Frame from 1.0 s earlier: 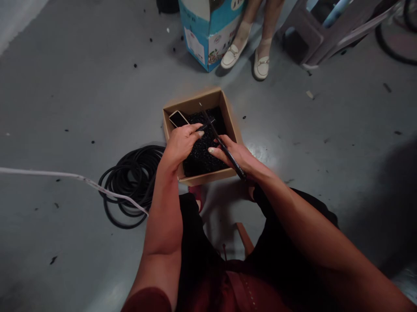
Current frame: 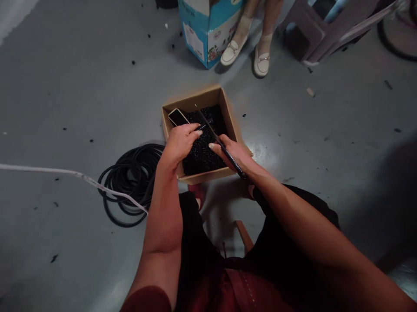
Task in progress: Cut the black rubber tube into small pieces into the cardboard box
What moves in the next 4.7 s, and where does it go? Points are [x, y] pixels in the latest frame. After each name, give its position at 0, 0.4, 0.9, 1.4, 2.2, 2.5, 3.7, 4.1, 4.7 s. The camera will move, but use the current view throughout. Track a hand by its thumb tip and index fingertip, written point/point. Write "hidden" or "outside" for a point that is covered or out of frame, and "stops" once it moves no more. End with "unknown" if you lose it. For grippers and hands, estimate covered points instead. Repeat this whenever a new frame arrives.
long black rubber tube: [201, 127] [199, 129] [197, 133] [196, 133] [199, 119] [200, 122] [204, 133] [203, 134] [201, 138]
left hand: [200, 131]/[205, 129] [199, 133]/[204, 133] [196, 138]/[200, 141] [194, 138]/[199, 139] [199, 127]/[204, 121] [201, 127]/[204, 122] [205, 137]/[210, 140] [202, 139]/[205, 144] [201, 142]/[201, 148]
right hand: [211, 145]/[215, 148] [210, 146]/[215, 150] [209, 151]/[214, 154] [210, 147]/[216, 151] [217, 144]/[219, 138] [214, 150]/[218, 143] [214, 151]/[219, 151] [213, 152]/[218, 153] [212, 155]/[218, 156]

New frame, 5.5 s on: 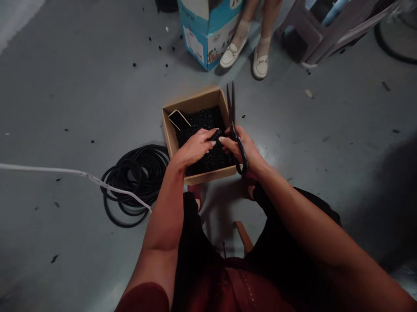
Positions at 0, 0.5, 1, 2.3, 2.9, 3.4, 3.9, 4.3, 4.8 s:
large black scissors: [235, 132] [246, 117] [242, 123] [222, 146] [222, 146] [219, 155] [219, 158] [218, 160] [224, 144]
long black rubber tube: [216, 135] [226, 139] [207, 122] [204, 127] [207, 131] [208, 142] [207, 151] [203, 139] [202, 126]
left hand: [213, 144]/[221, 131] [227, 148]/[228, 132] [204, 129]/[208, 124] [203, 131]/[205, 125] [206, 134]/[209, 130] [207, 144]/[210, 146] [207, 155]/[204, 160] [202, 147]/[206, 147] [202, 131]/[203, 125]
right hand: [220, 139]/[226, 135] [231, 131]/[235, 124] [232, 122]/[231, 129] [211, 153]/[216, 145] [211, 153]/[215, 146] [213, 158]/[216, 160] unknown

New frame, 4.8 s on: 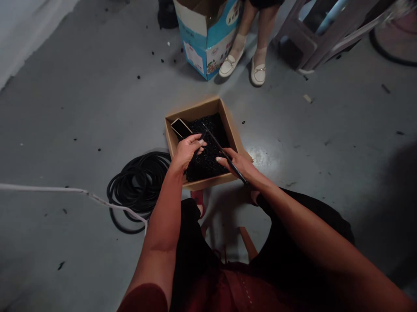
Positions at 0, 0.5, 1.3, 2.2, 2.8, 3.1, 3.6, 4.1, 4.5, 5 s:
large black scissors: [224, 153] [224, 156] [223, 160] [221, 175] [238, 139] [241, 136] [234, 149] [222, 158] stops
long black rubber tube: [203, 137] [205, 139] [208, 147] [206, 163] [224, 146] [225, 147] [205, 135] [205, 137] [205, 137] [209, 140]
left hand: [203, 142]/[204, 136] [206, 144]/[208, 140] [208, 152]/[211, 147] [207, 165]/[206, 167] [221, 156]/[228, 145] [225, 157]/[227, 145] [203, 141]/[206, 134] [204, 142]/[205, 138] [203, 141]/[206, 138] [207, 145]/[209, 141]
right hand: [217, 158]/[219, 154] [215, 164]/[219, 155] [216, 164]/[220, 164] [211, 175]/[218, 177] [223, 149]/[228, 143] [228, 149]/[231, 140] [224, 148]/[223, 147] [213, 163]/[215, 157] stops

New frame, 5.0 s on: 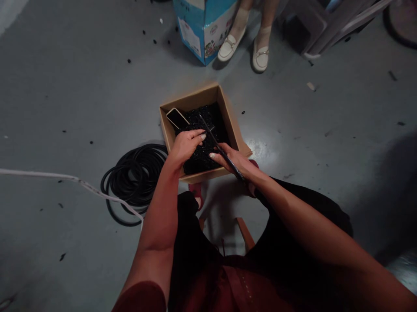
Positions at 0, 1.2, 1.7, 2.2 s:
large black scissors: [221, 150] [219, 160] [221, 172] [226, 139]
long black rubber tube: [207, 131] [207, 146] [204, 158] [214, 148]
left hand: [204, 136]/[207, 132] [206, 148]/[205, 154] [204, 159]/[205, 160] [214, 157]/[218, 147]
right hand: [210, 155]/[213, 149] [213, 160]/[216, 164] [208, 170]/[215, 173] [212, 149]/[216, 143]

